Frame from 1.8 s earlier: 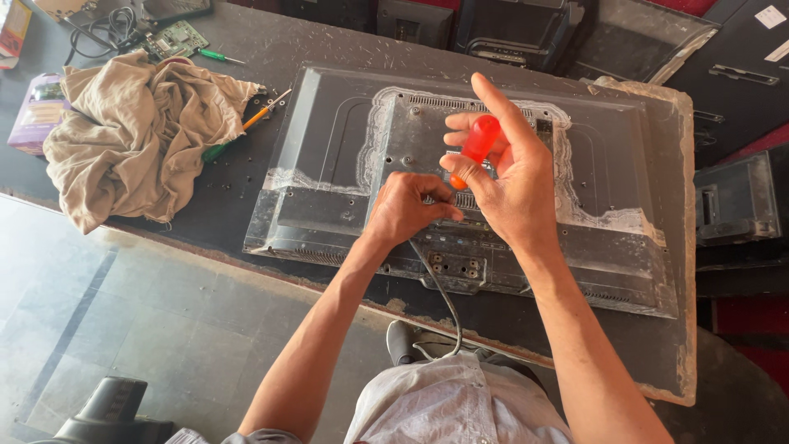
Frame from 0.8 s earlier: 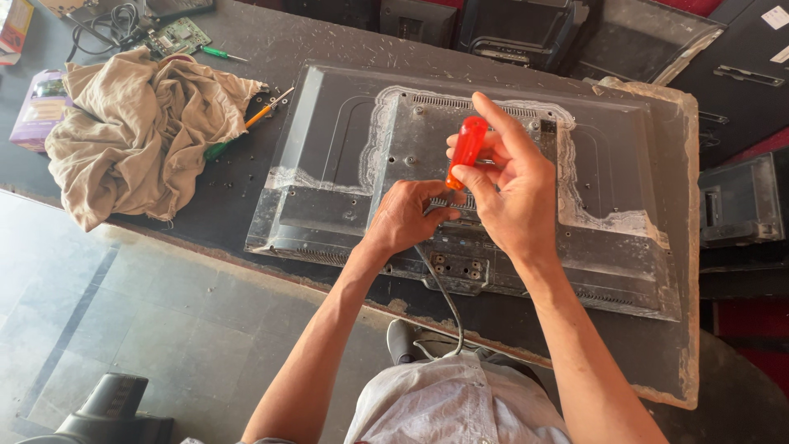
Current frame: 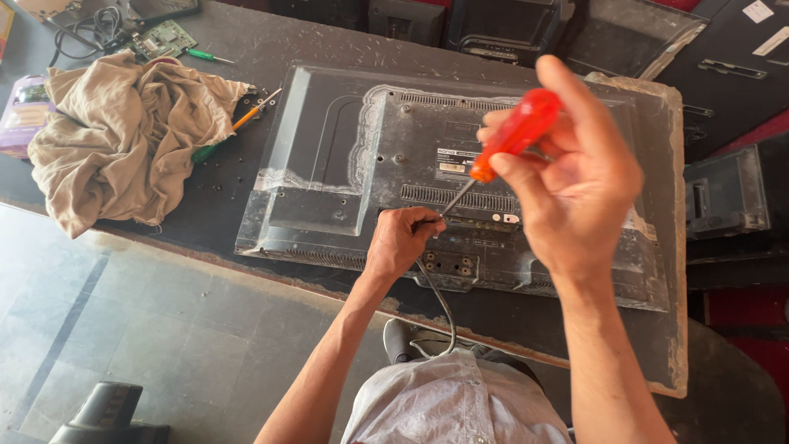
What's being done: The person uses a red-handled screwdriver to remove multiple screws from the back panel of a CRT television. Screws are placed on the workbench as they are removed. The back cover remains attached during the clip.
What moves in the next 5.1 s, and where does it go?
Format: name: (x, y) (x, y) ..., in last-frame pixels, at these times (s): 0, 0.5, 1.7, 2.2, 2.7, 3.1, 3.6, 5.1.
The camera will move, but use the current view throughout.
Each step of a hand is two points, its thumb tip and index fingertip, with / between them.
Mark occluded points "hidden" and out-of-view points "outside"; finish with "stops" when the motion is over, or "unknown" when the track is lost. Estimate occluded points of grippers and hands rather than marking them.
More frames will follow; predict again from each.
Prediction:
red-handled screwdriver: (502, 150) (524, 168) (525, 164) (526, 164) (513, 168) (521, 154) (500, 163) (514, 164)
left hand: (439, 225)/(439, 217) (404, 190)/(432, 176) (489, 216)/(485, 206) (488, 219)/(485, 209) (488, 218)/(490, 206) (493, 215)/(498, 203) (497, 221)/(482, 208) (488, 219)/(477, 210)
right hand: (493, 154)/(547, 70) (515, 171)/(558, 107) (506, 166)/(559, 126) (503, 159)/(530, 124) (503, 162)/(519, 106) (508, 155)/(534, 93) (478, 189)/(495, 162) (481, 194)/(485, 176)

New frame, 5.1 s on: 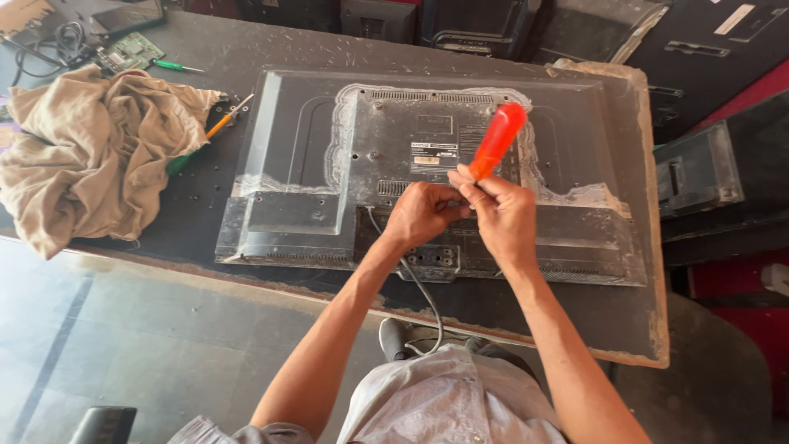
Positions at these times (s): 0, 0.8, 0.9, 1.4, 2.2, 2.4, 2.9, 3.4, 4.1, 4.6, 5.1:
red-handled screwdriver: (488, 155) (490, 160) (494, 156) (506, 164) (566, 178) (545, 173) (529, 166) (530, 164) (505, 163) stops
left hand: (469, 212)/(457, 204) (455, 229)/(453, 209) (454, 233)/(451, 214) (457, 231)/(450, 218) (411, 191)/(428, 201) (405, 184)/(429, 177) (408, 185)/(423, 149) (459, 193)/(461, 193) (482, 213)/(479, 204) stops
right hand: (459, 187)/(462, 169) (465, 187)/(468, 167) (468, 186)/(471, 163) (474, 184)/(490, 152) (523, 182)/(559, 137) (506, 183)/(542, 139) (496, 175)/(528, 133) (495, 175)/(526, 133) (475, 179)/(513, 153) (469, 178)/(523, 140) (494, 158)/(503, 111)

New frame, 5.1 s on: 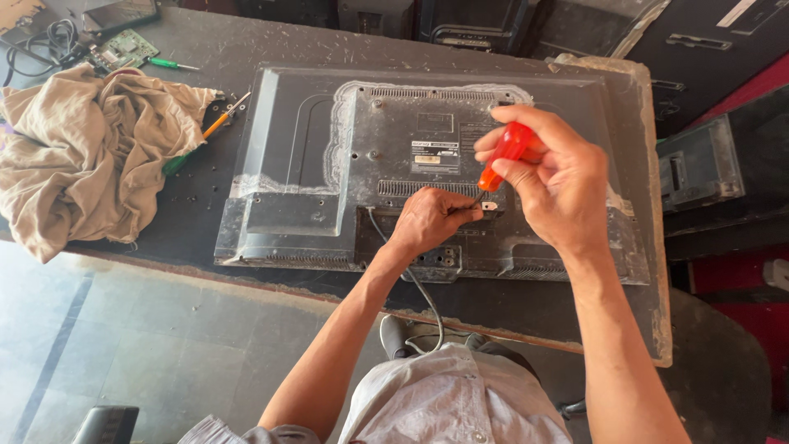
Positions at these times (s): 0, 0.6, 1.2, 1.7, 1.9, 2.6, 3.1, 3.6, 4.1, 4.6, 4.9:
red-handled screwdriver: (502, 158) (514, 153) (505, 154) (508, 155) (503, 150) (519, 153) (566, 140) (760, 181) (756, 195) (614, 197) (599, 193)
left hand: (481, 213)/(478, 205) (476, 205)/(483, 189) (482, 213)/(482, 199) (483, 212)/(476, 200) (482, 214)/(482, 202) (481, 221)/(471, 202) (460, 226)/(462, 211) (482, 175)/(500, 179) (482, 181)/(493, 183) (473, 175)/(476, 178) (470, 216)/(470, 209)
right hand: (494, 153)/(502, 105) (496, 148)/(518, 82) (472, 176)/(500, 119) (468, 178)/(499, 123) (470, 173)/(498, 119) (481, 167)/(537, 90) (517, 149)/(608, 67) (705, 179)/outside (719, 190)/(772, 204) (579, 222)/(590, 208) (577, 221)/(591, 198)

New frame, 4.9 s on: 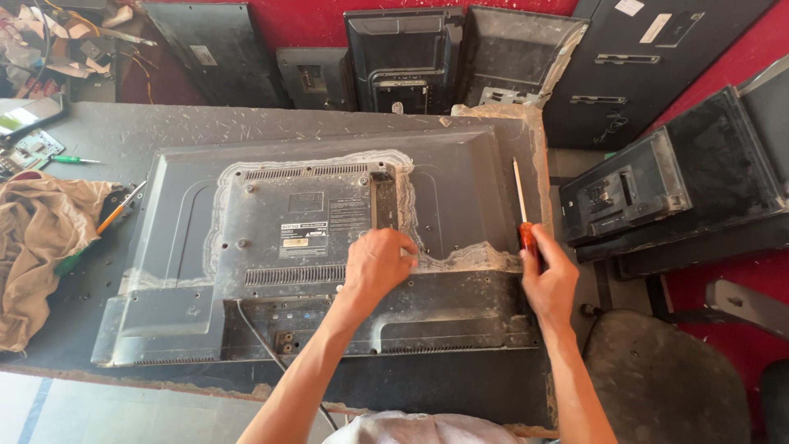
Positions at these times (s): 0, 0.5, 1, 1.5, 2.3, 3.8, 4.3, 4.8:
left hand: (414, 260)/(414, 252) (413, 266)/(403, 268) (416, 254)/(405, 254) (404, 225)/(411, 236) (414, 253)/(430, 247) (405, 241)/(434, 241) (358, 255)/(371, 245) (169, 263)/(174, 250)
right hand: (525, 251)/(535, 227) (459, 250)/(460, 240) (455, 237)/(450, 232) (442, 240)/(425, 227) (453, 245)/(445, 244) (457, 236)/(451, 230) (469, 235)/(467, 228) (577, 256)/(578, 249)

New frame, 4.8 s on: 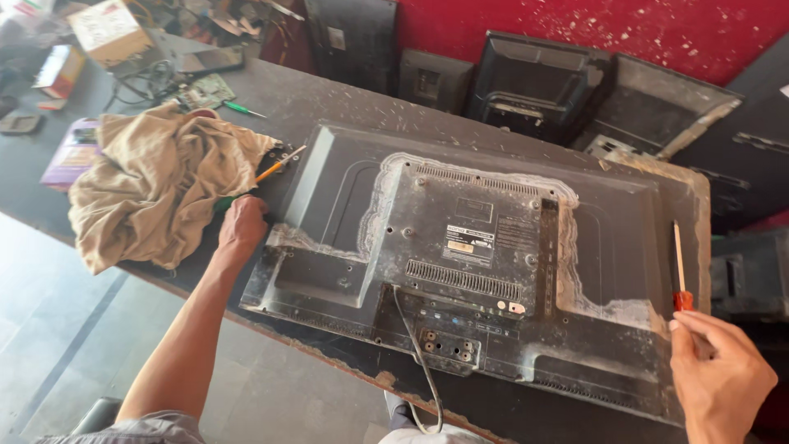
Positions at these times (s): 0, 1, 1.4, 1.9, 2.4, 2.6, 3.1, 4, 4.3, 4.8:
red-handled screwdriver: (683, 297) (743, 294) (747, 258) (684, 233) (672, 235) (669, 233) (663, 221) (638, 234) (651, 248) (636, 238)
left hand: (259, 217)/(266, 207) (365, 234)/(371, 218) (548, 277)/(568, 244) (558, 262)/(565, 251) (554, 261)/(560, 255) (560, 262)/(564, 256) (560, 259)/(564, 253) (561, 266)/(562, 252) (533, 288)/(539, 265) (522, 290)/(530, 274)
right hand: (681, 328)/(683, 320) (759, 324)/(770, 319) (707, 247)/(739, 216) (623, 214)/(659, 172) (597, 213)/(640, 183) (601, 215)/(622, 179) (585, 218)/(630, 156) (549, 246)/(572, 221) (557, 255)/(574, 235) (562, 256)/(571, 236)

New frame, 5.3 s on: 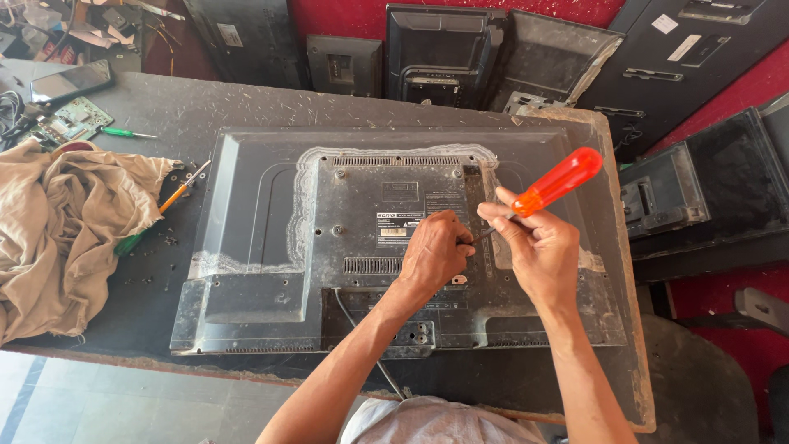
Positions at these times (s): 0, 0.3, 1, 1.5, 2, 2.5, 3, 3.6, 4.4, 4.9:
red-handled screwdriver: (539, 196) (581, 193) (598, 219) (600, 210) (536, 185) (529, 182) (531, 178) (516, 172) (525, 172) (526, 172)
left hand: (470, 249)/(467, 242) (471, 243)/(466, 244) (187, 238)/(188, 237) (219, 224)/(221, 217) (488, 232)/(494, 212) (486, 224)/(487, 210) (486, 224)/(487, 213) (487, 215)/(505, 206) (494, 220)/(496, 214) (498, 219)/(498, 213)
right hand: (499, 216)/(501, 188) (529, 210)/(535, 180) (577, 222)/(613, 192) (568, 210)/(672, 178) (511, 195)/(580, 143) (503, 192)/(567, 140) (496, 180)/(550, 139) (504, 171)/(521, 120) (498, 168)/(532, 111) (501, 168)/(532, 111)

